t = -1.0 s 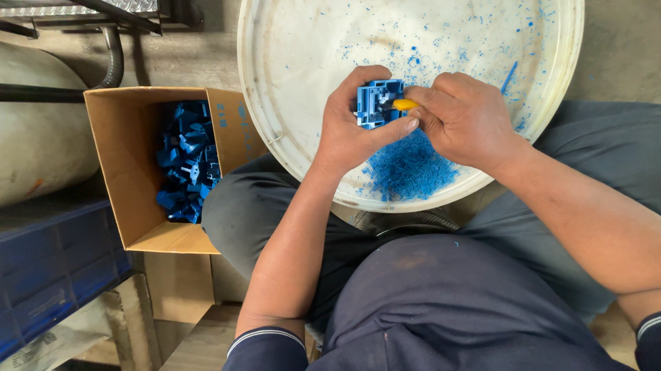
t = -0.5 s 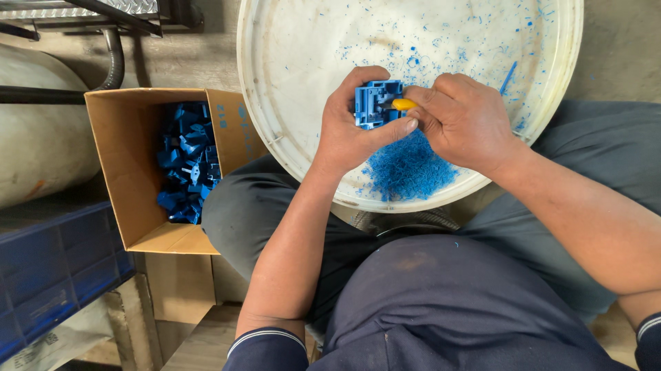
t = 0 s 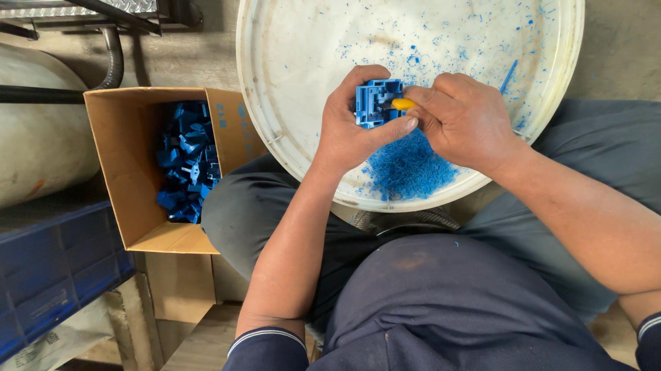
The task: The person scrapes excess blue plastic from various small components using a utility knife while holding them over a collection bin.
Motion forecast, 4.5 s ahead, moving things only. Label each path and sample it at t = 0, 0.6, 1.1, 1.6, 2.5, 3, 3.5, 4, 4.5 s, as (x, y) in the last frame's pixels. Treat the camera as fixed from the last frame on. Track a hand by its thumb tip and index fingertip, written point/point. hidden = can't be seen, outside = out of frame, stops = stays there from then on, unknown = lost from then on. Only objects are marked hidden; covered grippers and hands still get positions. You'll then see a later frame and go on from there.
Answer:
blue plastic component: (379, 104) (385, 114) (379, 112) (382, 114) (380, 111) (382, 109) (387, 114) (387, 115) (346, 90)
yellow utility knife: (413, 105) (410, 114) (413, 111) (423, 115) (419, 111) (411, 112) (413, 124) (419, 118) (458, 75)
left hand: (414, 124)/(391, 82) (411, 130)/(395, 88) (402, 136)/(395, 94) (403, 140)/(399, 97) (417, 125)/(397, 92) (416, 136)/(399, 89) (418, 140)/(406, 97) (416, 149)/(405, 90) (364, 111)/(348, 67)
right hand: (412, 114)/(407, 94) (411, 118)/(415, 122) (414, 117)/(413, 115) (409, 130)/(415, 113) (418, 118)/(411, 106) (412, 115)/(418, 114) (415, 129)/(418, 122) (416, 123)/(421, 116) (441, 85)/(443, 69)

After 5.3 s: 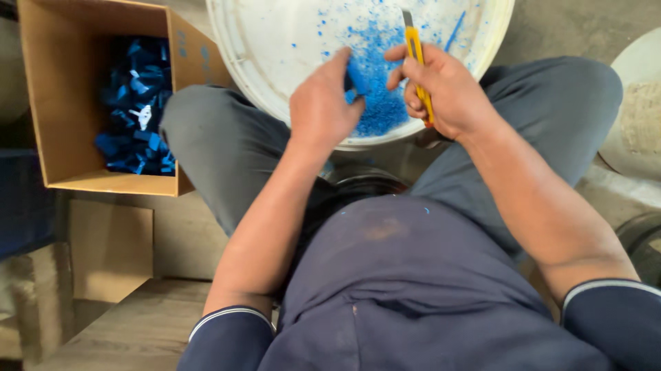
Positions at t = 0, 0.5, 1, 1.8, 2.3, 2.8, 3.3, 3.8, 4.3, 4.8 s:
blue plastic component: (354, 80) (391, 71) (390, 67) (361, 74) (360, 71) (355, 68) (361, 83) (361, 82) (365, 91) (367, 92)
yellow utility knife: (418, 70) (423, 71) (417, 75) (406, 65) (392, 101) (416, 69) (431, 88) (430, 95) (410, 86) (409, 92)
left hand: (362, 98)/(347, 46) (392, 93)/(382, 64) (396, 94)/(361, 28) (356, 94)/(362, 52) (356, 89)/(359, 50) (369, 85)/(358, 51) (372, 85)/(362, 53) (375, 82)/(361, 54) (359, 73)/(378, 71) (365, 74)/(381, 72)
right hand: (405, 62)/(392, 56) (413, 60)/(416, 69) (412, 62)/(405, 69) (398, 65)/(397, 61) (386, 102)/(386, 102) (401, 72)/(401, 65) (378, 96)/(409, 88) (377, 99)/(412, 102) (376, 103)/(404, 97) (377, 99)/(405, 105)

